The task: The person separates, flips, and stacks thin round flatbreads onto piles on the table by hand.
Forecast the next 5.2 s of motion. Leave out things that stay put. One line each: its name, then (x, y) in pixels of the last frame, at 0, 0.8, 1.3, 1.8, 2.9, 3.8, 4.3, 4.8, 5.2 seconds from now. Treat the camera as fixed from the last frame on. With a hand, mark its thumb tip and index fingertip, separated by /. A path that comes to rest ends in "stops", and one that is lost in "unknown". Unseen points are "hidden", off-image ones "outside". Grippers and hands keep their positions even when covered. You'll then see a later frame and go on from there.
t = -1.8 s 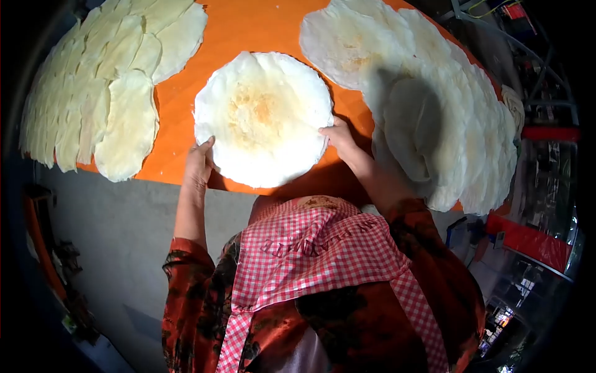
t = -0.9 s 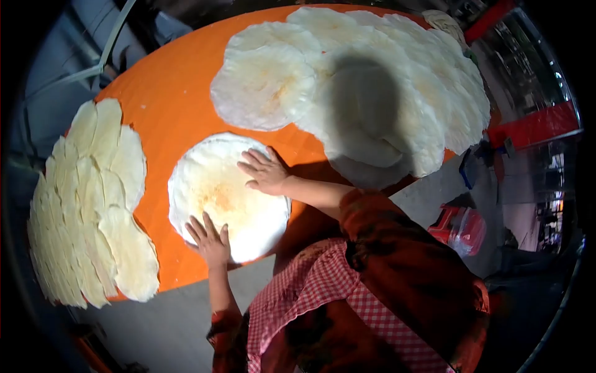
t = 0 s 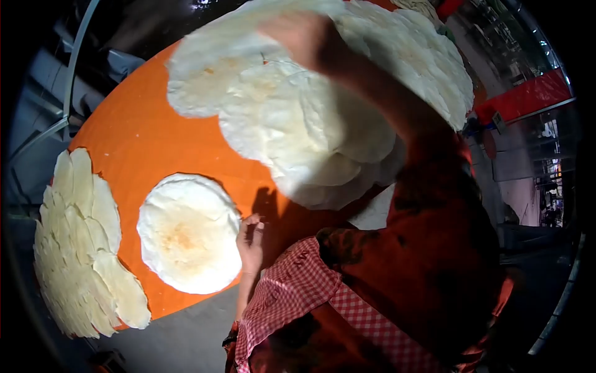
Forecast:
stack of thin round flatbreads: (233, 51) (366, 120) (364, 112) (340, 123) (325, 141) (324, 123) (333, 140) (337, 126) (333, 131)
left hand: (260, 225)/(258, 218) (327, 137)/(307, 131) (329, 105)/(324, 105) (314, 174)/(321, 168) (315, 173)/(313, 173) (330, 171)/(333, 170) (304, 187)/(299, 186) (332, 180)/(332, 183) (334, 178)/(335, 175)
right hand: (277, 41)/(265, 34) (397, 112)/(391, 105) (426, 71)/(426, 64) (357, 132)/(345, 127) (338, 103)/(334, 102) (343, 169)/(335, 158) (362, 63)/(357, 58) (353, 144)/(346, 145) (345, 168)/(338, 159)

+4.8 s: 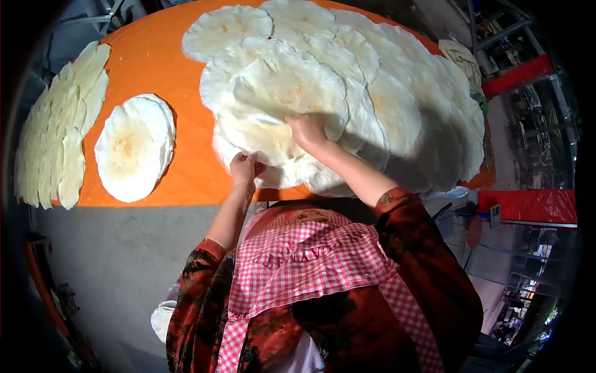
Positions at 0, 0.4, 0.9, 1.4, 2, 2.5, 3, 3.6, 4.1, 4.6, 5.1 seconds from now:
stack of thin round flatbreads: (284, 104) (276, 105) (282, 117) (289, 98) (287, 109) (309, 94) (326, 96) (326, 94) (302, 90) (301, 100) (301, 101)
left hand: (255, 153)/(255, 156) (255, 148)/(257, 147) (246, 145)/(239, 141) (250, 134)/(251, 132) (237, 133)/(244, 132) (275, 142)/(272, 137) (301, 145)/(303, 145) (302, 137)/(304, 132) (269, 150)/(263, 149) (277, 148)/(273, 141) (288, 154)/(277, 142)
right hand: (293, 128)/(286, 126) (272, 147)/(269, 135) (317, 58)/(307, 52) (297, 125)/(291, 123) (318, 85)/(316, 84) (324, 123)/(316, 117) (339, 137)/(329, 130) (324, 131)/(326, 122) (317, 118)/(307, 114) (307, 134)/(302, 130) (301, 147)/(300, 134)

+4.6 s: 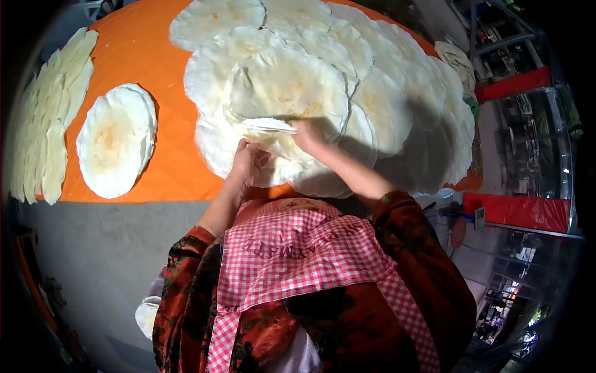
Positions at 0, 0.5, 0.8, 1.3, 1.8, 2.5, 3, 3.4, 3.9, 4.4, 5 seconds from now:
stack of thin round flatbreads: (289, 95) (289, 96) (290, 98) (290, 97) (294, 93) (288, 95) (289, 92) (291, 123) (285, 134) (287, 127) (282, 114)
left hand: (261, 145)/(257, 138) (272, 153)/(262, 139) (277, 155)/(266, 138) (275, 148)/(271, 142) (270, 147)/(274, 148) (267, 144)/(268, 144) (263, 134)/(272, 137) (227, 146)/(251, 144) (252, 172)/(254, 167) (253, 163)/(255, 157) (247, 141)/(255, 141)
right hand: (294, 132)/(288, 127) (286, 145)/(285, 131) (292, 150)/(286, 133) (285, 153)/(285, 127) (323, 47)/(324, 40) (302, 127)/(293, 124) (296, 138)/(296, 130) (295, 175)/(291, 166) (318, 100)/(329, 89) (288, 188)/(283, 154) (307, 157)/(301, 137)

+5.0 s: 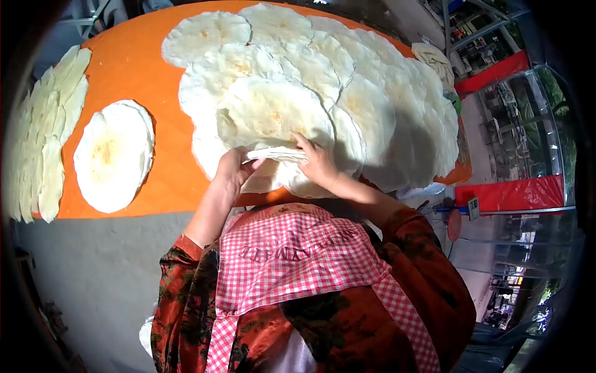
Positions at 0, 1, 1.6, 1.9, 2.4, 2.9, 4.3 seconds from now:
stack of thin round flatbreads: (275, 119) (267, 126) (273, 122) (254, 118) (86, 148) (103, 156) (97, 155)
left hand: (244, 146)/(251, 146) (224, 134)/(233, 134) (229, 140)/(232, 140) (210, 132)/(205, 130) (69, 181)/(72, 174) (80, 191)/(78, 190) (83, 193)/(81, 185)
right hand: (300, 157)/(294, 139) (317, 115)/(312, 120) (315, 117)/(307, 121) (306, 111)/(303, 100) (117, 116)/(119, 103) (142, 120)/(152, 113) (118, 138)/(123, 143)

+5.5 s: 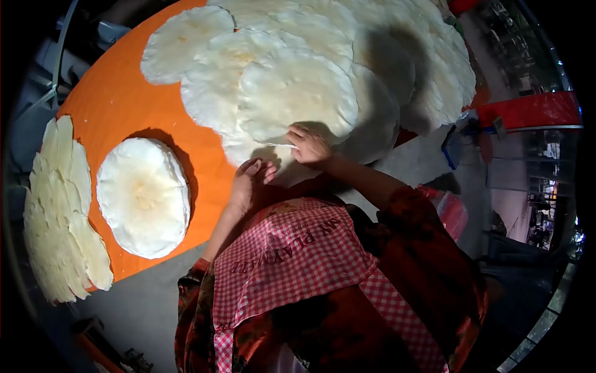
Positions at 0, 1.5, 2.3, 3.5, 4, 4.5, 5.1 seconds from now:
stack of thin round flatbreads: (297, 98) (297, 98) (303, 106) (287, 81) (240, 65) (233, 72) (227, 75)
left hand: (256, 161)/(261, 159) (285, 144)/(283, 141) (280, 146)/(280, 142) (240, 120)/(239, 120) (203, 119)/(193, 117) (219, 127)/(215, 121) (217, 121)/(216, 118)
right hand: (293, 150)/(287, 136) (302, 139)/(293, 130) outside (316, 53)/(319, 52) (253, 86)/(248, 86) (242, 103)/(232, 99) (213, 118)/(215, 101)

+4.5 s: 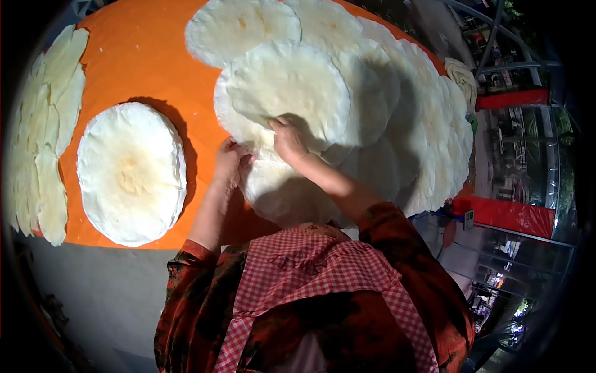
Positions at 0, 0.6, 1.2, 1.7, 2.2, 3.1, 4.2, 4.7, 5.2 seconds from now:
stack of thin round flatbreads: (287, 98) (280, 97) (279, 111) (291, 107) (275, 98) (284, 95) (282, 105) (293, 120) (287, 140)
left hand: (247, 146)/(244, 137) (247, 138)/(248, 136) (243, 135)/(240, 137) (243, 135)/(242, 136) (230, 132)/(235, 133) (240, 135)/(241, 131) (247, 126)/(252, 122) (234, 159)/(235, 145) (248, 167)/(242, 157)
right hand: (279, 133)/(271, 123) (245, 135)/(253, 117) (294, 86)/(296, 85) (309, 79)/(304, 72) (259, 136)/(257, 126) (270, 140)/(263, 126) (263, 143)/(262, 127) (362, 101)/(349, 93) (328, 134)/(332, 126)

